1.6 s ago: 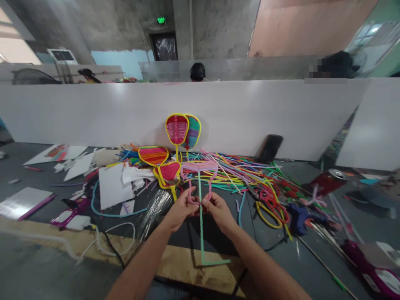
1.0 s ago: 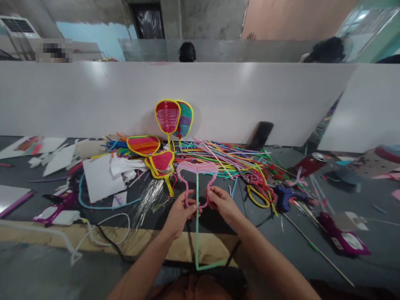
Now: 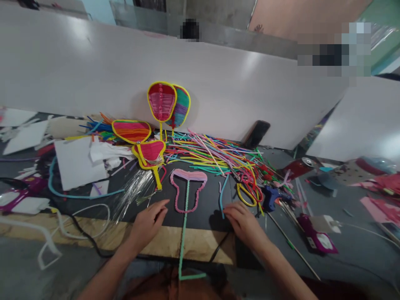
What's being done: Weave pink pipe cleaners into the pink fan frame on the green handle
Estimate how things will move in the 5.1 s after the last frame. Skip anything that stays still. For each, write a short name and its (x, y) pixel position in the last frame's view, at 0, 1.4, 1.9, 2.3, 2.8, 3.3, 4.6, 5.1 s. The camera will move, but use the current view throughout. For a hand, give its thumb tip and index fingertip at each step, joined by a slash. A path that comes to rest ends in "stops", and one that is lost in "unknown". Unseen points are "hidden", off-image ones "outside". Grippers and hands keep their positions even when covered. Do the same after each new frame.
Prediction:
lilac-pink pipe cleaner: hidden hidden hidden (212, 145) (236, 142) (217, 196) (215, 188) (211, 187)
pale pink pipe cleaner: (209, 153) hidden (228, 143) (218, 150) stops
left hand: (165, 209)/(169, 202) (162, 210)/(167, 208) (162, 210)/(166, 207) (161, 210)/(165, 207) (162, 210)/(167, 207) (177, 187)/(180, 184) (181, 181)/(183, 179) (180, 182)/(182, 181)

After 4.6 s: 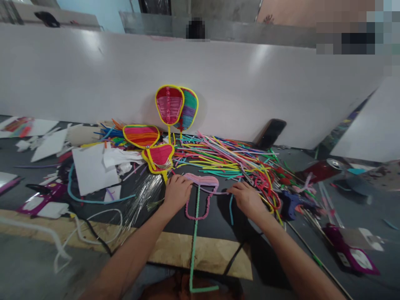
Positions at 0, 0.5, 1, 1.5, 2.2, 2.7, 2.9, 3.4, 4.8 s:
lilac-pink pipe cleaner: (226, 193) (222, 192) (224, 196) (221, 195) (216, 190) (223, 186) (224, 182) (212, 190) (203, 187)
left hand: (190, 185)/(193, 184) (190, 186)/(191, 186) (190, 186)/(195, 185) (191, 186)/(195, 185) (184, 183)/(186, 184) (188, 186)/(189, 186) (193, 186)/(193, 186) (188, 188)/(187, 189) (189, 187)/(193, 185)
right hand: (236, 192)/(226, 191) (218, 193)/(216, 192) (198, 189)/(197, 178) (211, 190)/(211, 188) (219, 191)/(217, 191) (238, 182)/(236, 179) (221, 184)/(219, 179) (211, 190)/(208, 191) (205, 187)/(204, 188)

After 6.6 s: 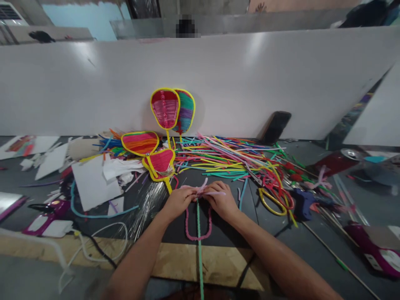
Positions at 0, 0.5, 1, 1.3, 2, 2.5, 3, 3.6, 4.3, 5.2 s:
pink fan frame with green handle: (199, 217) (199, 216) (201, 214) (202, 213) (199, 208) (200, 211) (200, 214) (201, 213) (199, 213) (201, 205)
left hand: (194, 195)/(200, 196) (194, 194)/(199, 196) (196, 195)/(201, 195) (199, 194)/(204, 193) (191, 187)/(192, 184) (194, 187)/(194, 187) (197, 189)/(196, 190) (194, 191)/(196, 191) (190, 191)/(193, 189) (187, 184)/(184, 185)
right hand: (204, 195)/(202, 194) (201, 192)/(200, 192) (202, 191)/(199, 192) (203, 190)/(199, 191) (211, 189)/(208, 191) (207, 189)/(201, 185) (202, 196)/(201, 194) (206, 192)/(204, 194) (211, 193)/(208, 194) (217, 187)/(215, 171)

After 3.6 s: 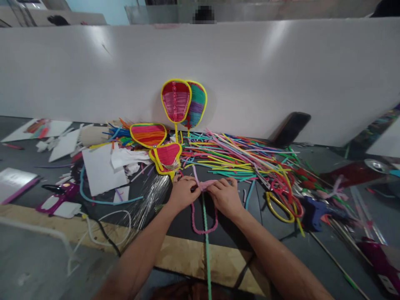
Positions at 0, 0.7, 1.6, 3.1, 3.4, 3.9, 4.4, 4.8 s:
pink fan frame with green handle: (204, 210) (202, 210) (205, 202) (201, 201) (202, 201) (201, 202) (196, 194) (211, 202)
lilac-pink pipe cleaner: (201, 187) (201, 189) (205, 183) (201, 182) (202, 182) (200, 182) (195, 176) (210, 182)
left hand: (199, 187)/(200, 188) (194, 187)/(197, 185) (192, 180)/(189, 181) (189, 175)/(185, 167) (191, 178)/(190, 173) (196, 181)/(193, 178) (187, 175)/(183, 175) (207, 182)/(203, 175)
right hand: (211, 189)/(208, 191) (216, 191)/(212, 191) (224, 187)/(223, 170) (228, 185)/(220, 174) (227, 184)/(221, 171) (225, 185)/(222, 173) (237, 171)/(238, 170) (216, 183)/(214, 185)

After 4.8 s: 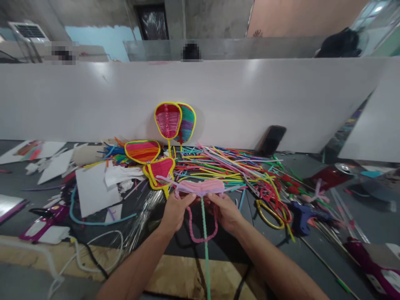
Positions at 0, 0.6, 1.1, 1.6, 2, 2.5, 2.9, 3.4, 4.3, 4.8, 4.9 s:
pink fan frame with green handle: (204, 213) (208, 206) (207, 213) (199, 212) (199, 211) (197, 210) (200, 211) (200, 211) (201, 213) (205, 208) (206, 207)
lilac-pink pipe cleaner: (201, 193) (206, 187) (206, 193) (196, 190) (195, 190) (194, 189) (197, 190) (197, 190) (197, 191) (200, 188) (201, 188)
left hand: (198, 194)/(195, 187) (193, 193)/(186, 185) (209, 196)/(206, 194) (197, 190)/(195, 198) (198, 190)/(196, 198) (196, 189)/(194, 198) (199, 190)/(197, 199) (199, 190)/(197, 199) (190, 188)/(187, 189) (183, 183)/(179, 183) (183, 183)/(179, 183)
right hand: (207, 194)/(206, 197) (212, 187)/(213, 193) (210, 193)/(208, 199) (218, 191)/(222, 189) (220, 188)/(222, 188) (222, 184)/(219, 188) (223, 186)/(222, 188) (223, 183)/(219, 179) (214, 192)/(211, 187) (219, 187)/(218, 186) (219, 186)/(219, 186)

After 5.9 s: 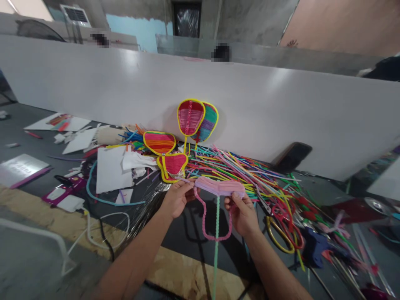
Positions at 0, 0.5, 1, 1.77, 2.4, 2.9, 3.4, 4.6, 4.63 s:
pink fan frame with green handle: (217, 212) (217, 214) (215, 214) (217, 213) (211, 207) (212, 207) (211, 208) (211, 217) (211, 216)
left hand: (194, 183)/(195, 182) (193, 183)/(192, 183) (193, 182)/(191, 182) (197, 186)/(195, 188) (192, 180)/(189, 182) (194, 181)/(190, 185) (190, 180)/(189, 182) (210, 199)/(208, 172) (214, 205)/(215, 176)
right hand: (233, 193)/(233, 194) (231, 194)/(231, 195) (230, 195)/(230, 194) (232, 193)/(230, 191) (245, 184)/(235, 181) (237, 191)/(235, 185) (246, 186)/(238, 179) (241, 204)/(234, 206) (240, 204)/(234, 207)

